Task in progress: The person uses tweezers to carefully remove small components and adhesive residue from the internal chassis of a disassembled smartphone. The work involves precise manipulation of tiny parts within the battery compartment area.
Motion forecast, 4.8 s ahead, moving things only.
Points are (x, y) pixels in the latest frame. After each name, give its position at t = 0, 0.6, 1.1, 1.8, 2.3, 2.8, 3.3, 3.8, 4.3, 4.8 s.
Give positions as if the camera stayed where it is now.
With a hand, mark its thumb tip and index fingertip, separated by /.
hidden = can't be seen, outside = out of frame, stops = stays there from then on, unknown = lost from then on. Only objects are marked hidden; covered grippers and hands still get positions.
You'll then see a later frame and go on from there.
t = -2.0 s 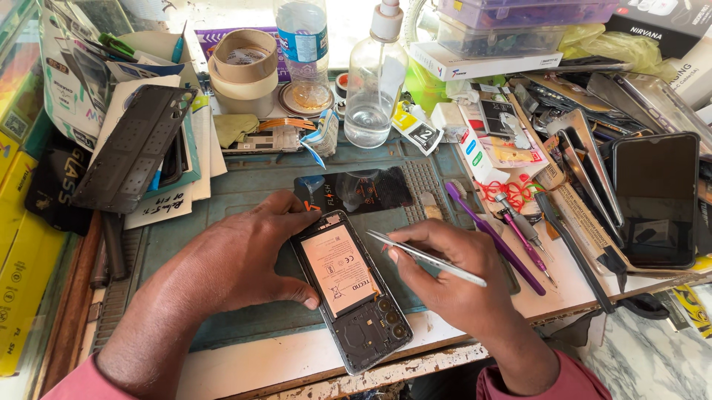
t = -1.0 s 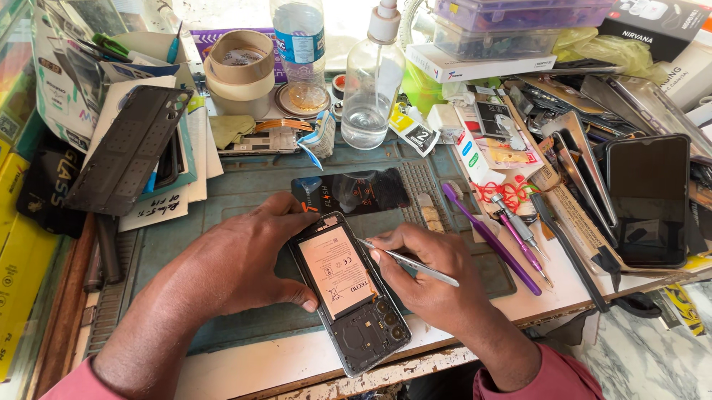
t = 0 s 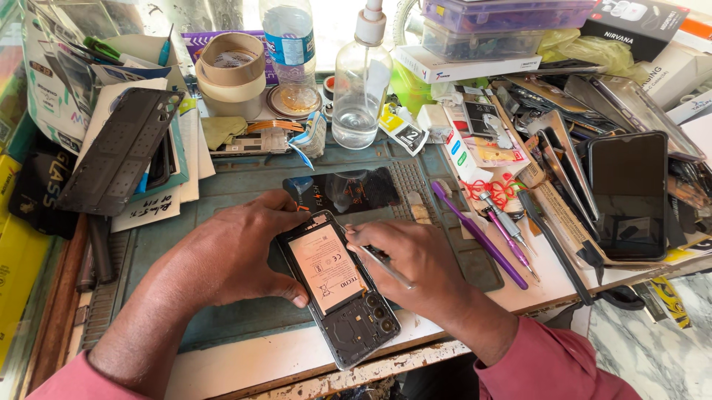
silver metal tweezers: (382, 260) (394, 245) (397, 248) (386, 257) (392, 252) (396, 257) (392, 250) (396, 260) (397, 259) (391, 258)
right hand: (358, 250)/(356, 237) (363, 238)/(371, 232) (362, 243)/(372, 240) (357, 245)/(364, 239) (358, 238)/(368, 234) (361, 245)/(374, 239) (362, 239)/(372, 236) (363, 247)/(375, 241) (361, 246)/(373, 242) (359, 244)/(368, 238)

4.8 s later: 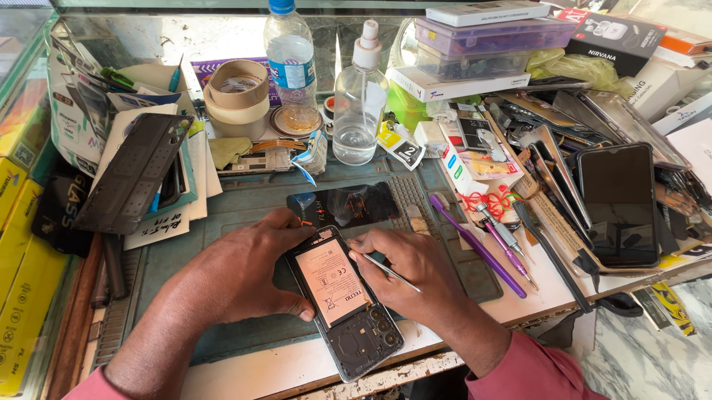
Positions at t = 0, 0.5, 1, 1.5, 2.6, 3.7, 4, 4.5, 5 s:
silver metal tweezers: (385, 268) (380, 266) (387, 262) (394, 260) (402, 266) (393, 277) (419, 260) (419, 282) (414, 292)
left hand: (308, 323)/(314, 228) (311, 321)/(315, 226) (310, 318)/(313, 225) (341, 238)/(350, 220) (334, 223)/(333, 218) (327, 258)/(327, 248) (299, 250)/(301, 250) (253, 271)/(244, 237) (286, 285)/(293, 236)
right hand: (353, 255)/(362, 249) (354, 255)/(354, 242) (359, 249)/(362, 237) (362, 251)/(371, 245) (368, 253)/(374, 241) (357, 272)/(357, 252) (384, 258)/(384, 249) (378, 280)/(376, 272) (373, 284)/(383, 277)

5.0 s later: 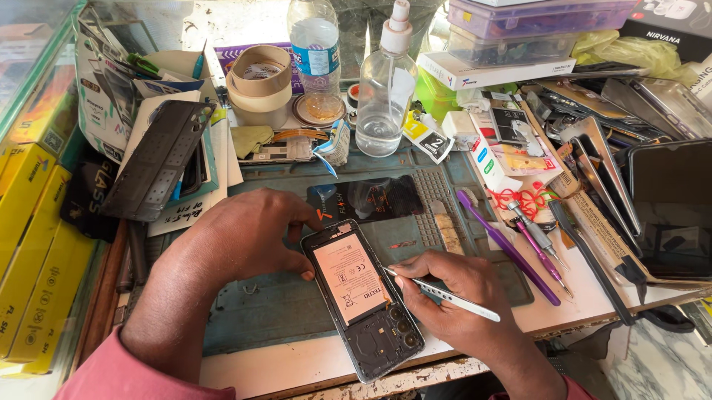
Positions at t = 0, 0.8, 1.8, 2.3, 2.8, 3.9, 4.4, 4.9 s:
silver metal tweezers: (442, 294) (425, 305) (432, 300) (445, 290) (402, 262) (403, 248) (384, 238) (347, 228)
left hand: (309, 280)/(317, 230) (309, 277)/(316, 232) (307, 282)/(311, 237) (307, 282)/(312, 234) (312, 282)/(311, 232) (356, 230)/(350, 215) (326, 232)/(321, 222) (262, 245)/(266, 243)
right hand: (398, 283)/(409, 277) (390, 282)/(395, 272) (395, 282)/(400, 270) (403, 260)/(387, 243) (377, 270)/(392, 265) (363, 237)/(366, 240) (355, 239)/(355, 221) (333, 235)/(337, 225)

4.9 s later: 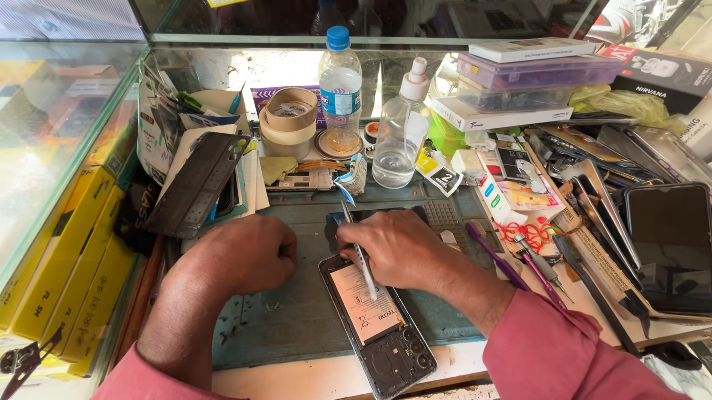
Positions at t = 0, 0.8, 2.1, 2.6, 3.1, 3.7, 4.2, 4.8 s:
silver metal tweezers: (359, 251) (365, 245) (387, 243) stops
left hand: (283, 264)/(286, 262) (306, 282)/(300, 268) (270, 239)/(293, 236) (218, 288)/(254, 271) (229, 348)/(251, 291) (297, 380)/(272, 294) (285, 324)/(254, 258) (291, 359)/(258, 267)
right hand: (347, 257)/(351, 248) (354, 241)/(355, 235) stops

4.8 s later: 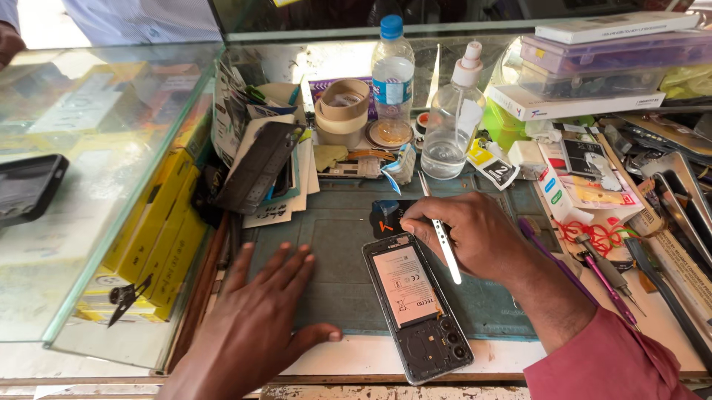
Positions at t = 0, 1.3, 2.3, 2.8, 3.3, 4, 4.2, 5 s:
silver metal tweezers: (441, 231) (438, 237) (434, 238) (435, 237) (436, 233) (523, 342) (547, 370) (539, 379)
left hand: (338, 333)/(312, 245) (299, 362)/(284, 269) (276, 320)/(281, 281) (254, 278)/(260, 253) (258, 279)/(278, 265) (364, 282)/(378, 258) (376, 310)/(398, 260) (432, 382)/(432, 221)
right hand: (405, 230)/(408, 223) (402, 238)/(405, 230) (399, 238)/(402, 232) (400, 237)/(403, 232) (403, 232)/(403, 224) (484, 312)/(476, 286) (505, 347)/(507, 320) (508, 369)/(508, 351)

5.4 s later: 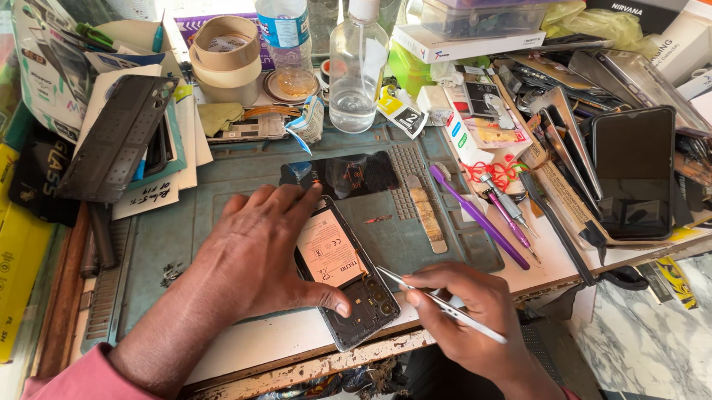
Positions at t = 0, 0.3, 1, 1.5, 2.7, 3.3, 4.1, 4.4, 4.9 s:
silver metal tweezers: (442, 304) (434, 311) (432, 306) (425, 309) (437, 302) (431, 309) (431, 309) (424, 309) (431, 307)
left hand: (341, 326)/(312, 182) (340, 320)/(308, 192) (338, 319)/(311, 191) (341, 319)/(312, 190) (340, 320)/(314, 190) (341, 320)/(313, 190) (341, 319)/(313, 191) (337, 320)/(312, 195) (355, 288)/(351, 196)
right hand: (412, 297)/(411, 280) (404, 297)/(403, 283) (402, 293)/(403, 284) (395, 294)/(398, 289) (407, 291)/(404, 278) (401, 296)/(400, 286) (399, 293)/(398, 281) (393, 298)/(397, 284) (404, 301)/(404, 281)

